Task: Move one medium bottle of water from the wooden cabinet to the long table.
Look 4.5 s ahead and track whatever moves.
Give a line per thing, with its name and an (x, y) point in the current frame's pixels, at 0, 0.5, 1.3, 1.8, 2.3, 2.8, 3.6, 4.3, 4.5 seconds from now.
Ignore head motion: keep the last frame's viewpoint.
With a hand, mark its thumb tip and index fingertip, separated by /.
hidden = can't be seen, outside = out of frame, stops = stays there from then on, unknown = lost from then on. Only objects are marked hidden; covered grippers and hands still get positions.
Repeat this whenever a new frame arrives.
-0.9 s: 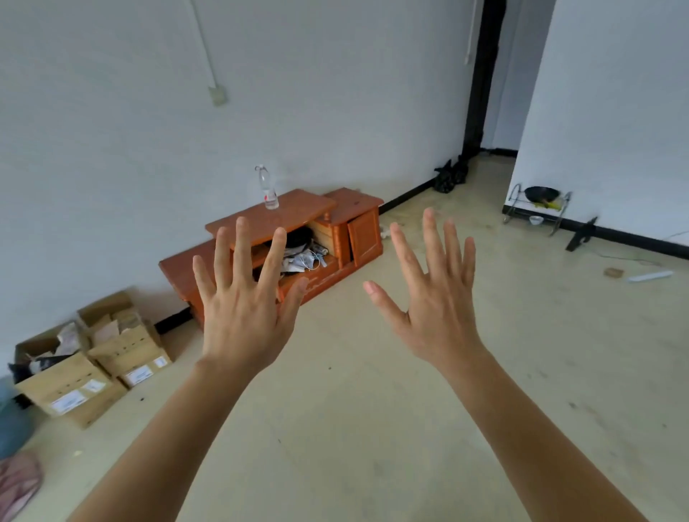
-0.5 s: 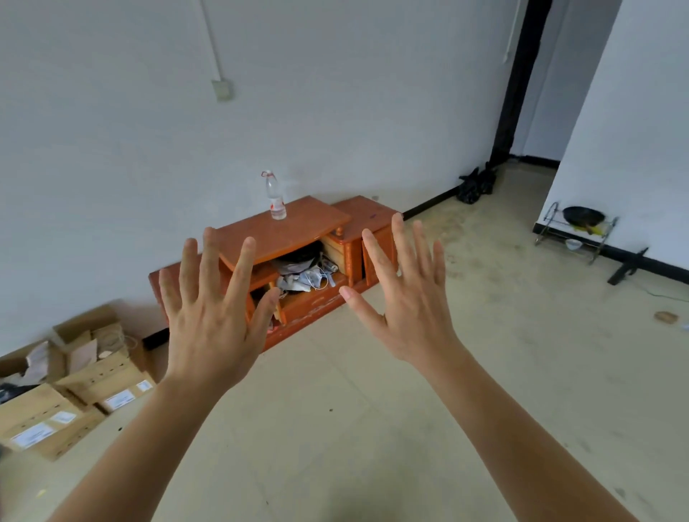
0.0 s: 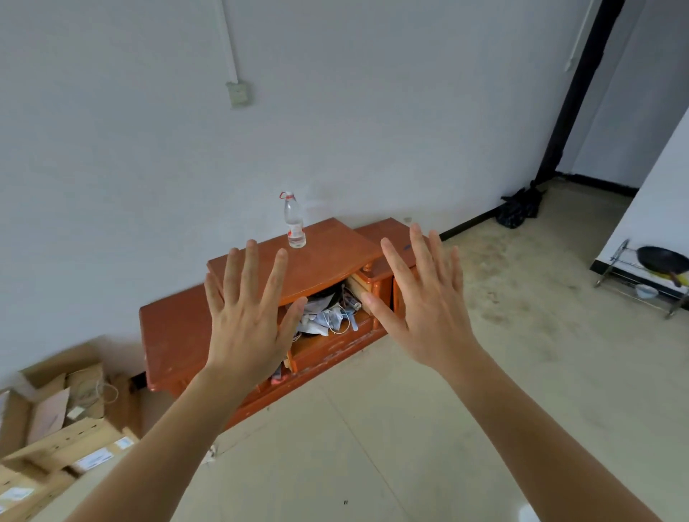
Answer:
clear water bottle with red and white label: (294, 223) (294, 223) (294, 223) (294, 223) (274, 238) (301, 259) (245, 248) (64, 467) outside
left hand: (300, 298)/(279, 252) (331, 213)/(317, 193) (283, 177)/(272, 167) (294, 192)/(285, 185) (263, 219)/(250, 218) (294, 252)/(290, 262) (237, 239)/(228, 255) (46, 474)/outside unknown
right hand: (370, 291)/(390, 240) (375, 205)/(386, 182) (307, 174)/(312, 160) (295, 217)/(305, 204) (281, 241)/(278, 231) (311, 262)/(300, 251) (248, 248)/(233, 241) (64, 479)/outside outside

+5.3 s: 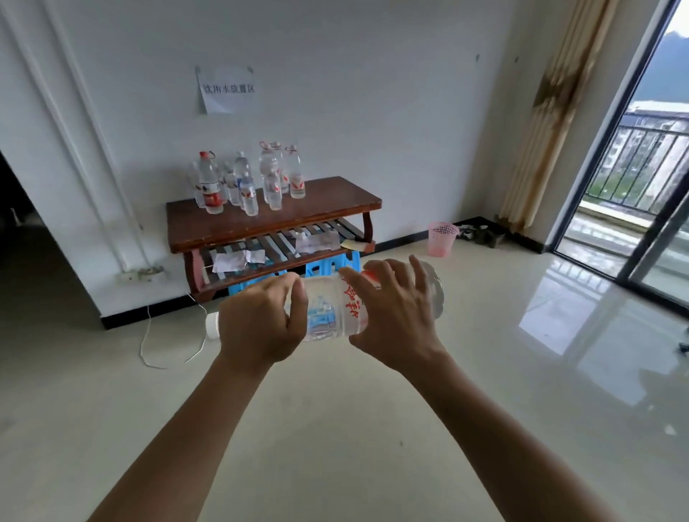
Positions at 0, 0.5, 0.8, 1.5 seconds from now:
clear water bottle with red and white label: (328, 306) (346, 204) (348, 180) (309, 168)
left hand: (300, 281)/(293, 286) (333, 177)/(328, 194) (338, 158)/(334, 170) (302, 150)/(299, 160)
right hand: (349, 337)/(351, 273) (354, 224)/(359, 188) (351, 193)/(357, 168) (312, 173)/(314, 158)

